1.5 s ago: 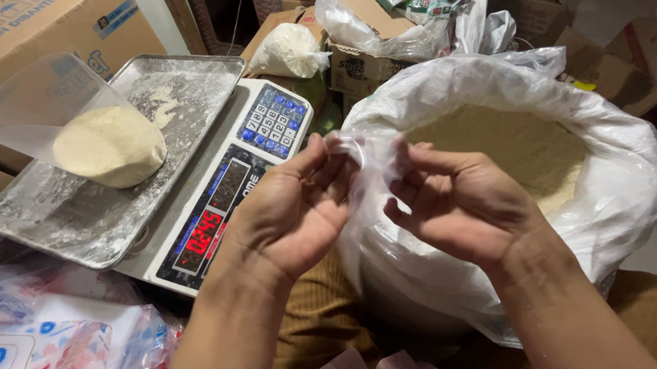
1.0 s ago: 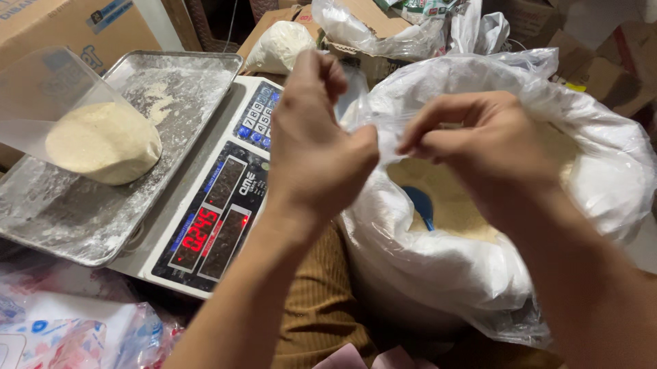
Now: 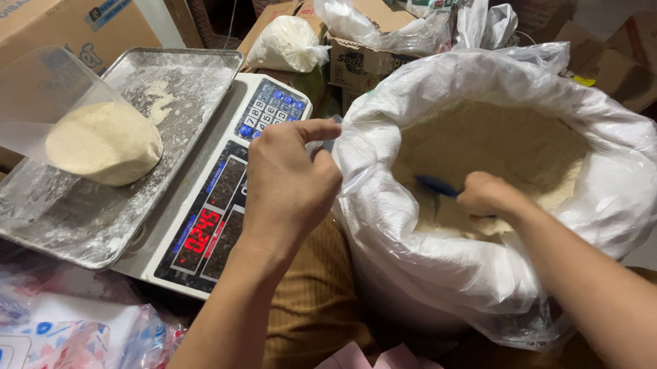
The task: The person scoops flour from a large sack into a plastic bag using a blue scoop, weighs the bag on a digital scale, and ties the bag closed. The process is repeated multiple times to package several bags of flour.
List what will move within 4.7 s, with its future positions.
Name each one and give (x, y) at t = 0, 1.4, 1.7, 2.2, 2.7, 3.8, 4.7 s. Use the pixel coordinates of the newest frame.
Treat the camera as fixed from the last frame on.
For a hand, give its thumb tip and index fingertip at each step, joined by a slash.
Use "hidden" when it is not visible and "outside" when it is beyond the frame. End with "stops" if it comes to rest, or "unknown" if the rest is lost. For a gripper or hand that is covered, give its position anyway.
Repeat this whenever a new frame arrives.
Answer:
blue plastic scoop: (441, 187) (218, 47) (22, 39) (157, 47) (478, 136) (441, 200) (452, 227)
small clear plastic bag: (341, 149) (243, 175) (257, 186) (283, 174) (337, 167) (171, 272) (62, 210)
left hand: (316, 153)/(334, 127) (211, 178)/(220, 155) (231, 184)/(232, 162) (247, 176)/(264, 159) (318, 165)/(333, 147) (160, 221)/(149, 207) (57, 137)/(43, 134)
right hand: (465, 200)/(467, 203) (325, 31)/(335, 60) (134, 50)/(130, 42) (272, 53)/(275, 73) (554, 125)/(547, 135) (437, 194)/(441, 184) (404, 172)/(403, 145)

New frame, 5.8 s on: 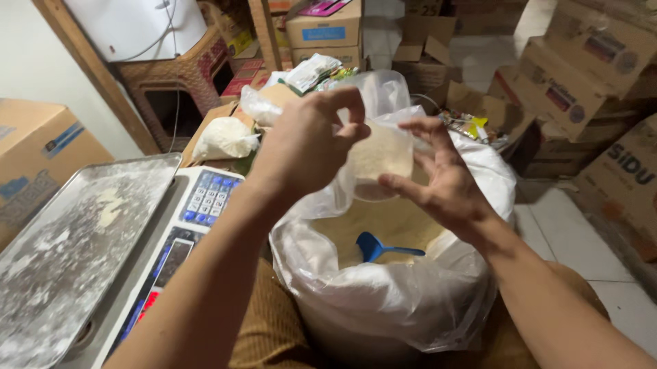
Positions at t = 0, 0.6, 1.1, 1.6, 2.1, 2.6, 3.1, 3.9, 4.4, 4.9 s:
clear plastic measuring cup: (380, 144) (402, 152) (416, 140) (398, 135) (405, 132) (444, 134) (430, 154) (390, 151) (437, 117) (402, 170)
small clear plastic bag: (334, 184) (339, 163) hidden hidden hidden (368, 163) (369, 212) (360, 210) (347, 211) (278, 138)
left hand: (366, 129)/(355, 124) (351, 142)/(346, 111) (317, 155)/(314, 163) (314, 132)/(314, 137) (338, 105)/(340, 97) (383, 150)/(381, 147) (384, 179)/(394, 179) (363, 190)/(374, 160) (339, 187)/(345, 158) (230, 102)/(232, 57)
right hand: (381, 183)/(403, 125) (405, 166)/(430, 149) (427, 154)/(447, 131) (406, 148)/(427, 129) (422, 140)/(444, 123) (454, 141)/(472, 117) (435, 154)/(412, 126) (396, 142)/(354, 137) (452, 129)/(431, 99) (375, 188)/(361, 180)

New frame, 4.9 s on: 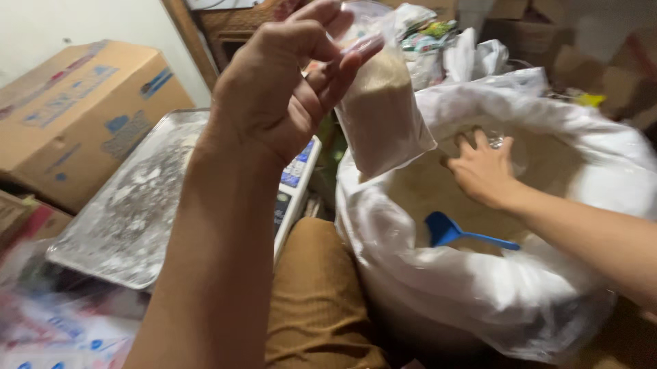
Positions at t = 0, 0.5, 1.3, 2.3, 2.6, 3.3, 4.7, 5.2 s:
clear plastic measuring cup: (495, 154) (466, 153) (444, 184) (469, 178) (468, 198) (241, 102) (142, 180) (142, 180)
small clear plastic bag: (378, 103) (282, 155) (276, 209) (302, 243) (300, 243) (281, 234) (287, 237) (254, 270)
left hand: (331, 54)/outside (246, 125)/(255, 81) (253, 194)/(263, 150) (280, 216)/(287, 180) (270, 219)/(281, 183) (253, 226)/(265, 202) (273, 232)/(274, 243) (212, 245)/(217, 249)
right hand: (460, 172)/(444, 160) (426, 172)/(455, 110) (415, 182)/(417, 190) (482, 153)/(493, 133) (498, 164)/(480, 173) (265, 71)/(263, 99) (287, 201)/(282, 191) (290, 257)/(270, 189)

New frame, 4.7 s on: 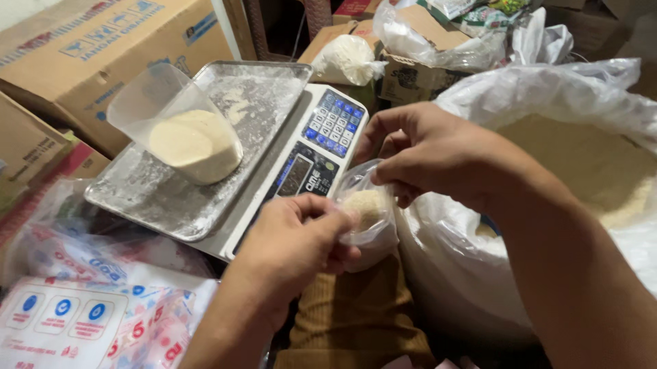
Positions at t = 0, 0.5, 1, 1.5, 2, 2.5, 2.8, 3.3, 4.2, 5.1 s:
small clear plastic bag: (364, 217) (345, 249) (347, 269) (374, 237) (369, 282) (388, 234) (368, 236) (362, 261) (376, 193) (373, 271)
left hand: (350, 210)/(347, 221) (307, 218)/(306, 221) (353, 297)/(296, 210) (394, 263)/(385, 245) (390, 250)/(390, 230) (409, 240)/(394, 221) (382, 180)/(401, 203) (383, 249)/(390, 230) (329, 184)/(328, 196) (372, 233)/(372, 218)
right hand: (371, 179)/(363, 168) (392, 241)/(372, 165) (355, 247)/(333, 253) (374, 235)/(362, 270) (353, 308)/(323, 319) (415, 188)/(398, 210) (400, 184)/(413, 158) (433, 227)/(423, 227) (338, 216)/(337, 228) (389, 201)/(375, 213)

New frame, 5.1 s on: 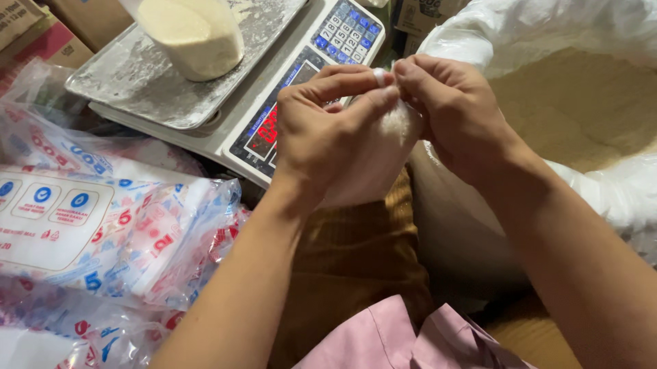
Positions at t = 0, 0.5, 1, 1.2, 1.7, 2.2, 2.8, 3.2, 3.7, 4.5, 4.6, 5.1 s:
small clear plastic bag: (380, 149) (387, 163) (365, 170) (368, 173) (359, 173) (339, 208) (366, 196) (365, 183) (368, 183) (492, 167) (523, 169) outside
left hand: (386, 94)/(386, 79) (369, 114)/(367, 108) (340, 107)/(328, 89) (332, 112)/(311, 88) (344, 135)/(349, 119) (332, 147)/(333, 146) (373, 135)/(370, 132) (371, 140)/(377, 126) (363, 140)/(378, 136) (513, 93)/(528, 103) (542, 88)/(556, 100) outside
right hand: (407, 66)/(389, 83) (385, 118)/(378, 107) (363, 127)/(365, 123) (359, 127)/(353, 124) (374, 135)/(358, 125) (353, 172)/(356, 156) (380, 151)/(377, 151) (378, 124)/(383, 146) (375, 111)/(372, 133) (581, 82)/(549, 90) (613, 106)/(567, 100) outside/(654, 256)

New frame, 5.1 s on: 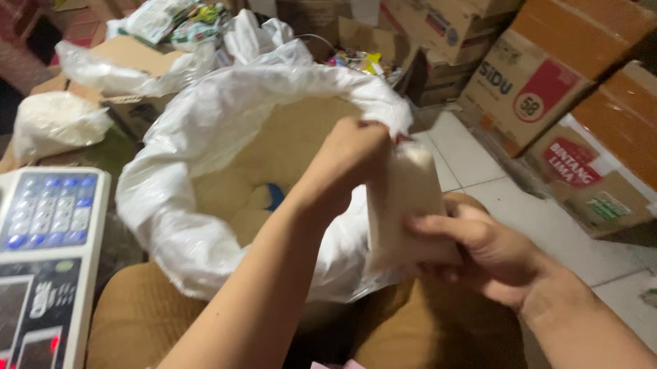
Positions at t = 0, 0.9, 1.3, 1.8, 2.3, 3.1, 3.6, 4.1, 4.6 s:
blue plastic scoop: (274, 196) (274, 196) (274, 196) (277, 197) (280, 165) (13, 208) outside outside outside
left hand: (382, 138)/(392, 147) (372, 137)/(376, 136) (210, 151)/(244, 183) (141, 230)/(148, 213) (132, 240)/(134, 225) outside outside outside outside
right hand: (424, 221)/(404, 219) (447, 105)/(434, 96) (293, 183)/(292, 178) (294, 204)/(300, 193) (308, 163)/(301, 154) (112, 184)/(107, 195) outside outside outside

